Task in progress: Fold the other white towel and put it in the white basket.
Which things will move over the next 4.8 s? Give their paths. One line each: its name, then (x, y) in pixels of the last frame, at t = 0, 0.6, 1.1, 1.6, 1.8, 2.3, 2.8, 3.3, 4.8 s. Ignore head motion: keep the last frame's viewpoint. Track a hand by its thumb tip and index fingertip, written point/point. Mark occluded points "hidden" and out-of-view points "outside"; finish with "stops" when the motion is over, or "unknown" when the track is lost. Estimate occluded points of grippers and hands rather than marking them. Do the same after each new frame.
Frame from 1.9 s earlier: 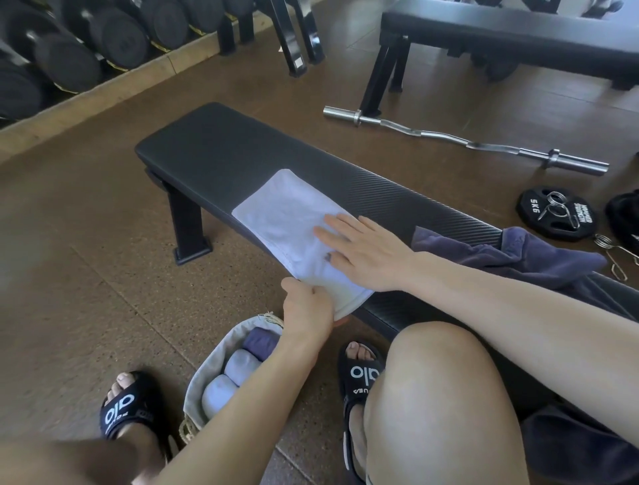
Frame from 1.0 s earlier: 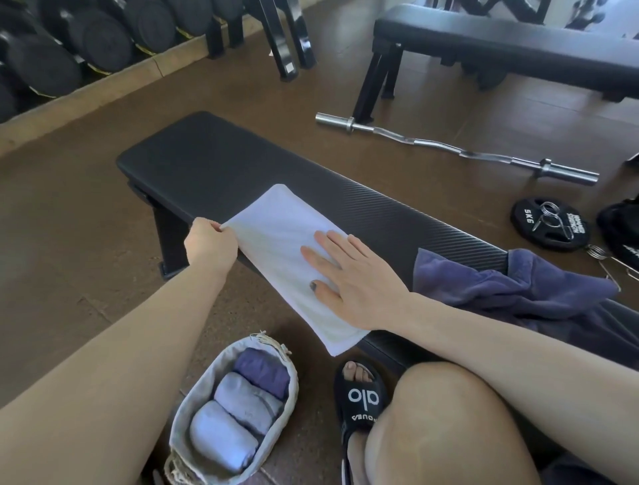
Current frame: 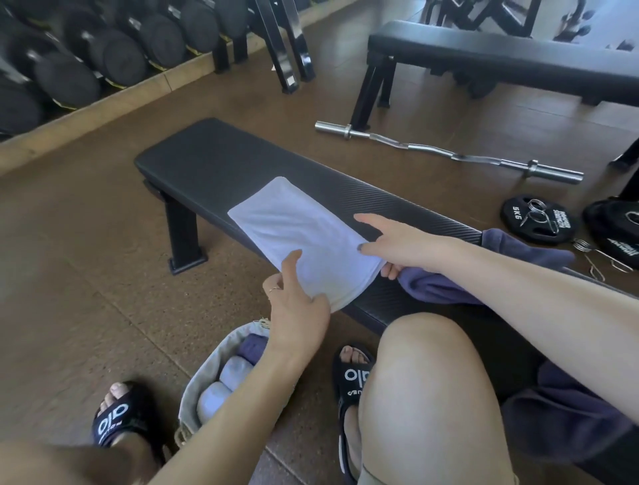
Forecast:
white towel: (306, 243) (302, 238) (297, 239) (296, 235) (294, 228) (293, 228) (295, 224) (286, 226) (279, 214)
left hand: (311, 298)/(302, 253) (318, 302)/(317, 299) (297, 283)/(296, 304) (297, 278)/(282, 276) (301, 288)/(321, 275) (300, 291)/(318, 276) (296, 270)/(301, 253) (271, 245)/(274, 243) (272, 238)/(273, 232)
right hand: (361, 246)/(354, 215) (388, 257)/(352, 243) (348, 237)/(373, 250) (354, 240)/(366, 240) (354, 239)/(364, 235) (372, 251)/(342, 243) (358, 247)/(339, 237) (325, 214)/(348, 218) (316, 215)/(305, 210)

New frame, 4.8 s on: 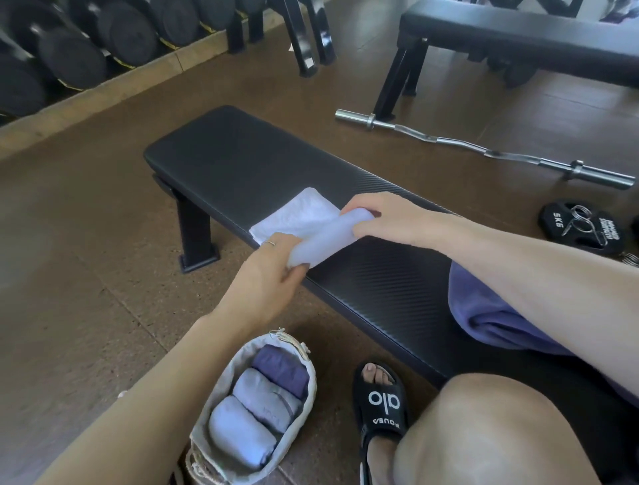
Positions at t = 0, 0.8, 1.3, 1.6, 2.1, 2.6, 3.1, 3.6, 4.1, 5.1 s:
white towel: (312, 229) (303, 227) (300, 217) (290, 215) (272, 223) (262, 273) (222, 329) (230, 374) (269, 360) (260, 372)
left hand: (303, 258)/(304, 250) (271, 241)/(267, 202) (299, 232)/(287, 225) (281, 204)/(275, 214) (266, 209)/(269, 220) (256, 253)/(256, 253) (217, 308)/(218, 301) (226, 355)/(220, 351) (268, 354)/(260, 347) (254, 357)/(266, 340)
right hand: (354, 231)/(341, 224) (321, 205)/(337, 206) (327, 231)/(305, 207) (296, 231)/(292, 211) (289, 233)/(308, 222) (266, 280)/(294, 268) (220, 346)/(234, 328) (219, 389)/(239, 363) (275, 374)/(284, 349) (267, 361)/(272, 342)

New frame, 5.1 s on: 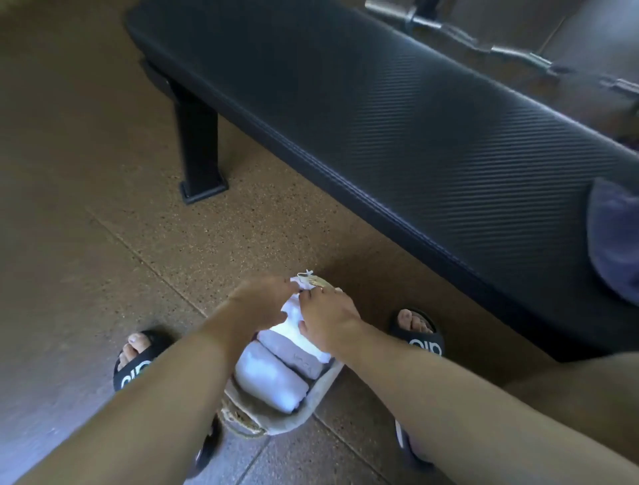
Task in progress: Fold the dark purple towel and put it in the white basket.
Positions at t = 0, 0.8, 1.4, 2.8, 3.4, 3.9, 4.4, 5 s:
dark purple towel: (615, 238) (615, 238) (591, 268) (536, 257) (507, 116) (469, 149) (441, 176) outside
left hand: (286, 306)/(297, 287) (534, 261)/(542, 196) (630, 260)/(554, 175) (540, 177)/(554, 156) outside (470, 91)/(460, 79) (347, 130)/(326, 155) outside
right hand: (302, 310)/(305, 289) outside outside/(611, 212) outside outside (632, 98)/(638, 132) (568, 159)/(599, 190) outside

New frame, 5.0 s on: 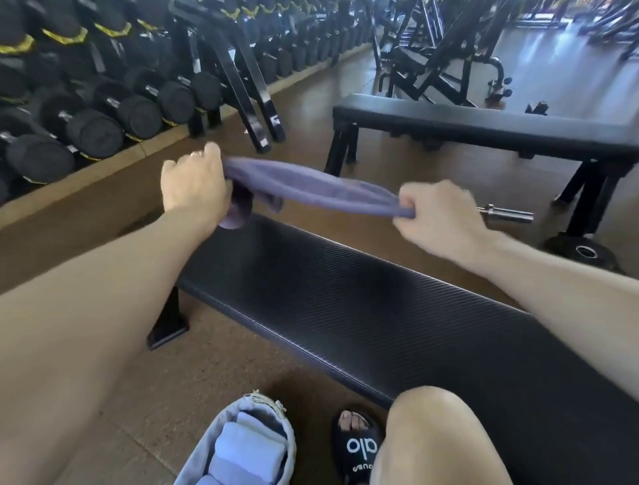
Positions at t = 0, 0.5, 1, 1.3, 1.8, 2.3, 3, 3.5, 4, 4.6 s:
dark purple towel: (305, 187) (311, 287) (307, 298) (316, 297) (293, 296) (280, 300) (283, 300) (303, 297) stops
left hand: (217, 176)/(210, 163) (199, 307)/(203, 301) (195, 285)/(189, 272) (233, 269)/(218, 254) (187, 245)/(180, 243) (171, 244)/(169, 246) (174, 245)/(166, 240) (216, 251)/(208, 237) (296, 277)/(285, 252) (399, 392)/(386, 352)
right hand: (396, 215)/(406, 216) (363, 368)/(371, 369) (321, 312)/(328, 320) (275, 301)/(270, 277) (244, 240)/(244, 223) (243, 209)/(237, 207) (247, 212)/(239, 200) (239, 214)/(241, 196) (326, 239)/(326, 226) (417, 278)/(427, 267)

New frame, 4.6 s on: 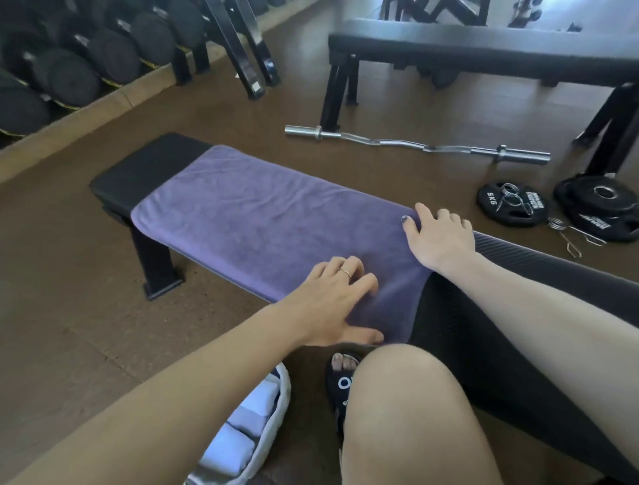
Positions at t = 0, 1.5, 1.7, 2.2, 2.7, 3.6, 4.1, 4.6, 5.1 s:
dark purple towel: (290, 230) (261, 216) (245, 216) (232, 217) (242, 222) (236, 212) (290, 240) (293, 244) (296, 251)
left hand: (380, 331)/(369, 291) (196, 210)/(212, 231) (144, 208)/(161, 224) (114, 208)/(138, 213) (153, 222)/(170, 232) (219, 270)/(219, 273) (281, 316)/(287, 322) (208, 237)/(184, 241) (196, 253)/(192, 250)
right hand: (408, 217)/(421, 206) (339, 131)/(325, 131) (283, 137)/(268, 127) (225, 126)/(226, 128) (237, 153)/(251, 143) (319, 167)/(316, 162) (375, 187)/(378, 194) (302, 169)/(307, 158) (299, 169)/(296, 161)

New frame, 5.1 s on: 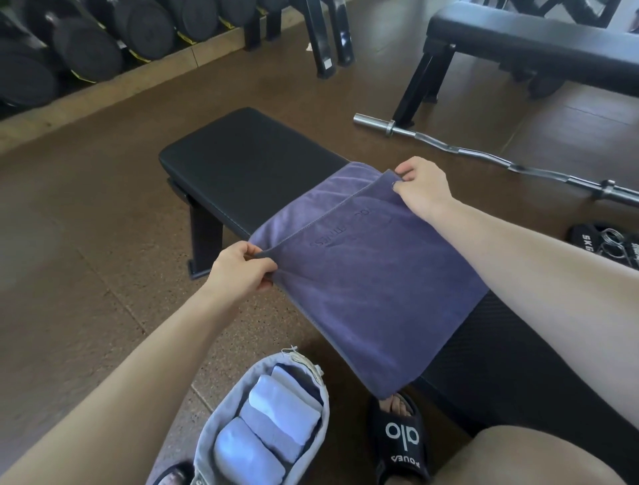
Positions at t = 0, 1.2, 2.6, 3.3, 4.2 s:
dark purple towel: (369, 272) (361, 262) (344, 256) (340, 250) (345, 249)
left hand: (271, 263)/(267, 259) (245, 238)/(243, 244) (233, 225)/(234, 233) (297, 253)/(281, 275) (330, 342)/(334, 347)
right hand: (400, 182)/(397, 171) (384, 153)/(381, 156) (356, 156)/(362, 150) (396, 175)/(402, 164) (467, 211)/(479, 224)

